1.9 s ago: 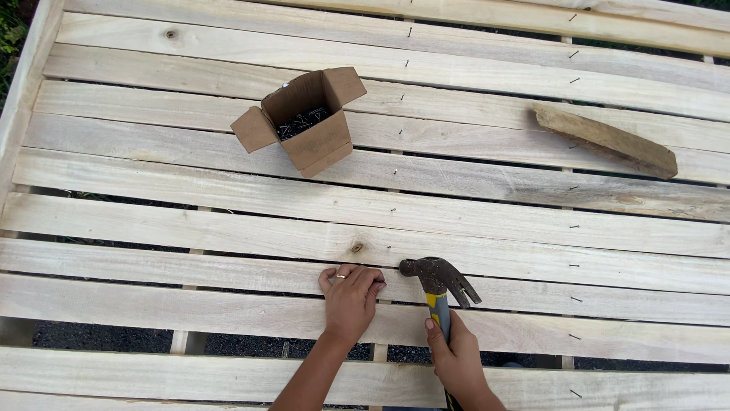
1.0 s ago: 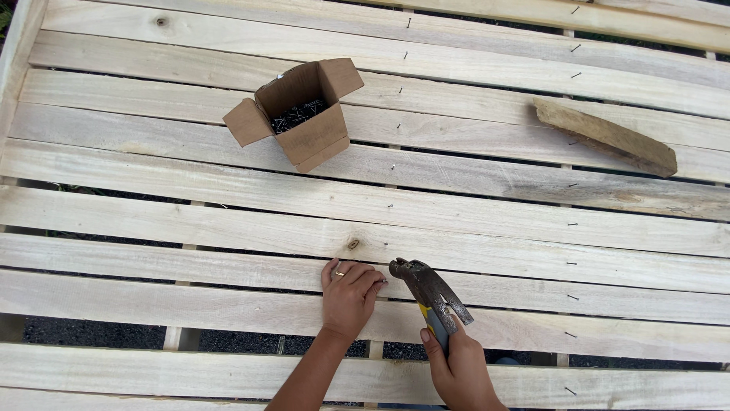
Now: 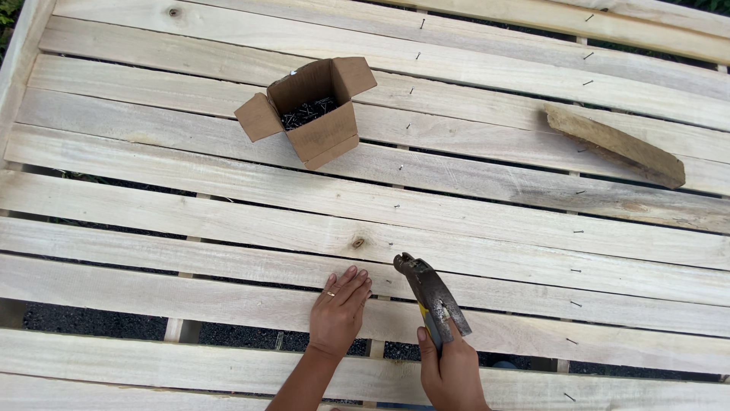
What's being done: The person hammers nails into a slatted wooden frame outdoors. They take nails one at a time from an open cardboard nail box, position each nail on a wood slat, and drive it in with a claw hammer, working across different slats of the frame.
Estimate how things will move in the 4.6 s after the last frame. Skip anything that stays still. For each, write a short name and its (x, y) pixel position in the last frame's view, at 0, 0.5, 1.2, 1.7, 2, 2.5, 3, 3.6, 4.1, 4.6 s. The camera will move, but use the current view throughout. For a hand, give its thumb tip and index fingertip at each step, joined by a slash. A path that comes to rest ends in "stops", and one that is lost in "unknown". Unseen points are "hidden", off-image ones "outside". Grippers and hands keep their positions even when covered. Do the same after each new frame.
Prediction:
claw hammer with yellow and gray handle: (435, 311) (432, 328) (418, 223) (447, 218) (441, 157) (360, 181) (411, 167) (457, 337) (430, 345) (421, 347)
small dark metal nail: hidden hidden hidden hidden (325, 69) (313, 162) (345, 266) (374, 306) (379, 312) (383, 314)
left hand: (366, 294)/(369, 283) (366, 289)/(370, 278) (327, 88)/(338, 77) (319, 104)/(328, 99) (312, 85)/(327, 81) (296, 195)/(306, 192) (345, 256)/(346, 249) (377, 287)/(373, 286) (375, 295)/(372, 294) (381, 299)/(379, 299)
right hand: (425, 340)/(434, 328) (418, 332)/(427, 319) (405, 242)/(405, 257) (434, 232)/(440, 254) (433, 175)/(447, 194) (354, 198)/(364, 201) (402, 185)/(415, 190) (440, 352)/(445, 365) (413, 361)/(417, 368) (409, 364)/(416, 369)

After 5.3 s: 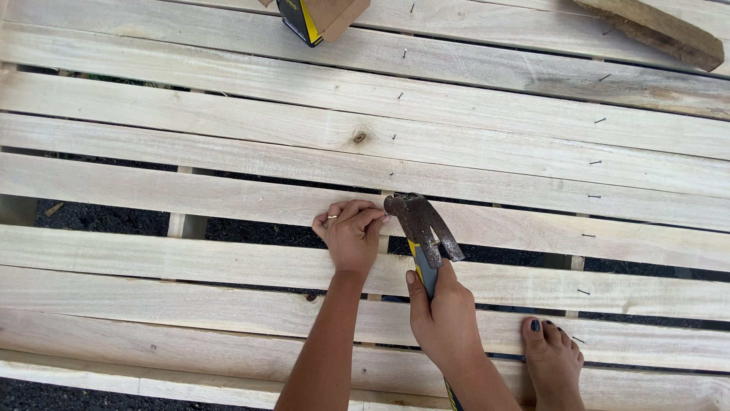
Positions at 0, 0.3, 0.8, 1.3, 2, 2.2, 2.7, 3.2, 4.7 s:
claw hammer with yellow and gray handle: (424, 255) (416, 252) (436, 256) (417, 247) (594, 209) (625, 216) (532, 248) (478, 197) (426, 141)
left hand: (382, 215)/(384, 219) (381, 216)/(383, 217) (371, 233)/(366, 207) (362, 238)/(365, 208) (402, 241)/(399, 215) (418, 240)/(411, 206) (404, 281)/(388, 251) (393, 294)/(388, 260) (333, 48)/(324, 53)
right hand: (411, 276)/(421, 281) (408, 273)/(420, 269) (420, 276)/(433, 279) (408, 269)/(417, 271) (568, 232)/(571, 252) (596, 239)/(597, 259) (516, 275)/(520, 276) (469, 221)/(473, 228) (416, 161)/(432, 165)

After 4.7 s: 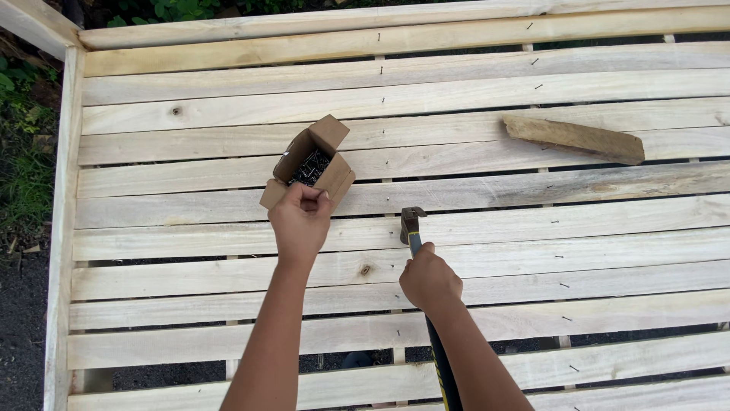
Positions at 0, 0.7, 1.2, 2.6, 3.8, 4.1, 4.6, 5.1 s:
claw hammer with yellow and gray handle: (415, 243) (463, 367) (463, 390) (447, 410) (429, 393) (425, 384) (473, 395) (415, 325)
small dark metal nail: (318, 196) (394, 371) (398, 378) stops
left hand: (327, 195)/(320, 200) (391, 354)/(390, 352) (393, 353)/(392, 355) (391, 366)/(381, 344) (382, 358)/(357, 329) (383, 359)/(356, 329) (398, 395)/(364, 358) (333, 216)/(323, 179)
right hand: (410, 264)/(424, 262) (453, 379)/(455, 394) (451, 402)/(448, 408) outside outside/(439, 407) (421, 401)/(434, 400) (455, 408)/outside (398, 339)/(398, 350)

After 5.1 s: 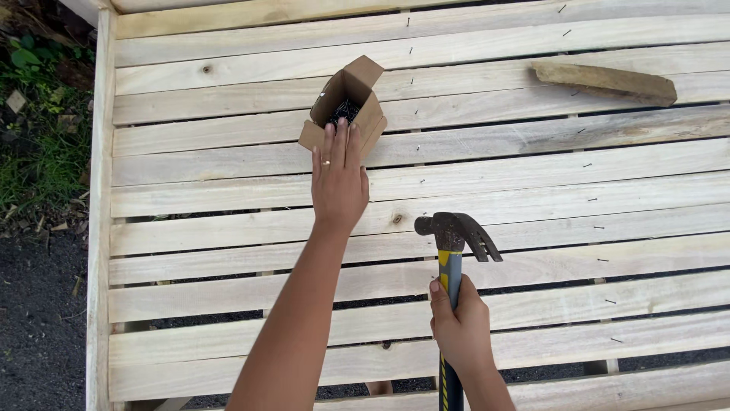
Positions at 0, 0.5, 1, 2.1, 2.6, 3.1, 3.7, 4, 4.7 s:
claw hammer with yellow and gray handle: (449, 268) (446, 285) (463, 314) (506, 349) (495, 373) (494, 382) (494, 384) (495, 386) (470, 384)
open cardboard nail box: (346, 111) (351, 223) (360, 244) stops
small dark metal nail: hidden hidden hidden (370, 267) (430, 350) (434, 351) stops
left hand: (360, 171)/(352, 131) (364, 269)/(357, 276) (370, 238)/(372, 242) (352, 251)/(357, 241) (419, 335)/(417, 334) (425, 338)/(421, 336) (424, 337)/(420, 339) (424, 337)/(421, 339) (429, 338)/(429, 338)
right hand: (434, 282)/(433, 294) (431, 297)/(433, 310) (447, 328)/(446, 340) (493, 372)/(492, 376) (488, 383)/(487, 397) (487, 391)/(485, 400) (486, 392)/(485, 404) (485, 394)/(483, 403) (464, 405)/(477, 403)

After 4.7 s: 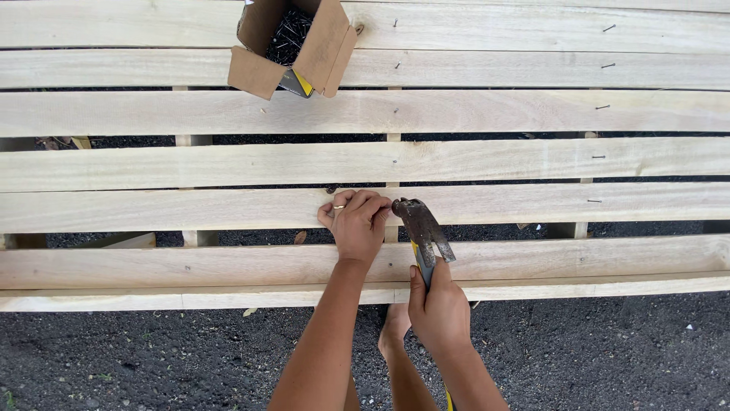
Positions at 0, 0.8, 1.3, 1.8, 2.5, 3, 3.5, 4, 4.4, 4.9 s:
claw hammer with yellow and gray handle: (427, 255) (445, 256) (431, 234) (403, 190) (463, 236) (451, 253) (320, 255) (280, 237) (286, 243) (284, 245)
small dark metal nail: hidden hidden hidden hidden hidden (299, 197) (184, 231) (182, 215) (183, 210) (192, 209)
left hand: (388, 208)/(388, 208) (369, 218)/(374, 207) (367, 209)/(365, 191) (303, 69)/(314, 63) (296, 58)/(296, 48) (309, 197)/(295, 185) (214, 227)/(211, 209) (222, 208)/(220, 205) (221, 204)/(219, 209) (233, 210)/(230, 207)
right hand: (416, 274)/(431, 274) (424, 259)/(433, 253) (415, 242)/(422, 253) (381, 203)/(382, 222) (443, 244)/(437, 259) (435, 265)/(430, 280) (305, 273)/(313, 286) (263, 248)/(269, 257) (268, 252)/(274, 262) (266, 255)/(272, 264)

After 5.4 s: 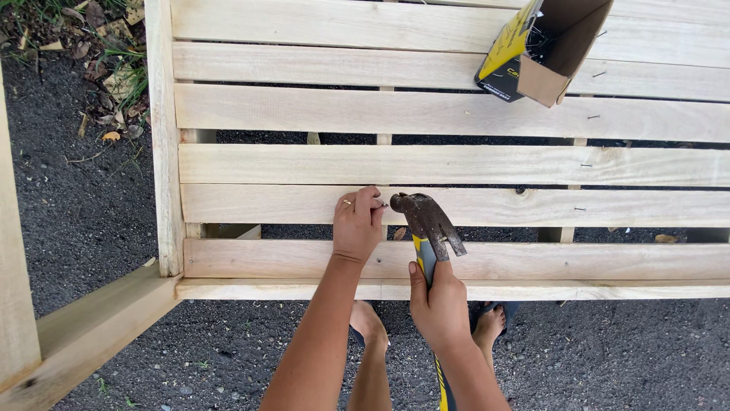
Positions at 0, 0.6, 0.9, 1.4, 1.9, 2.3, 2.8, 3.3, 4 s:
claw hammer with yellow and gray handle: (427, 250) (413, 246) (407, 241) (405, 240) (520, 158) (596, 120) (581, 131) (574, 135) (465, 205)
small dark metal nail: hidden hidden hidden hidden hidden hidden hidden (511, 140) (373, 166)
left hand: (381, 205)/(377, 195) (365, 222)/(366, 207) (364, 220)/(368, 206) (360, 218)/(369, 206) (400, 146)/(398, 136) (501, 76)/(502, 74) (504, 82)/(501, 81) (508, 135)/(499, 143) (370, 167)/(369, 158)
right hand: (414, 265)/(428, 275) (404, 264)/(421, 258) (403, 263)/(417, 262) (399, 258)/(413, 255) (496, 169)/(497, 188) (570, 131)/(563, 147) (558, 139)/(554, 156) (525, 141)/(541, 147) (437, 218)/(446, 221)

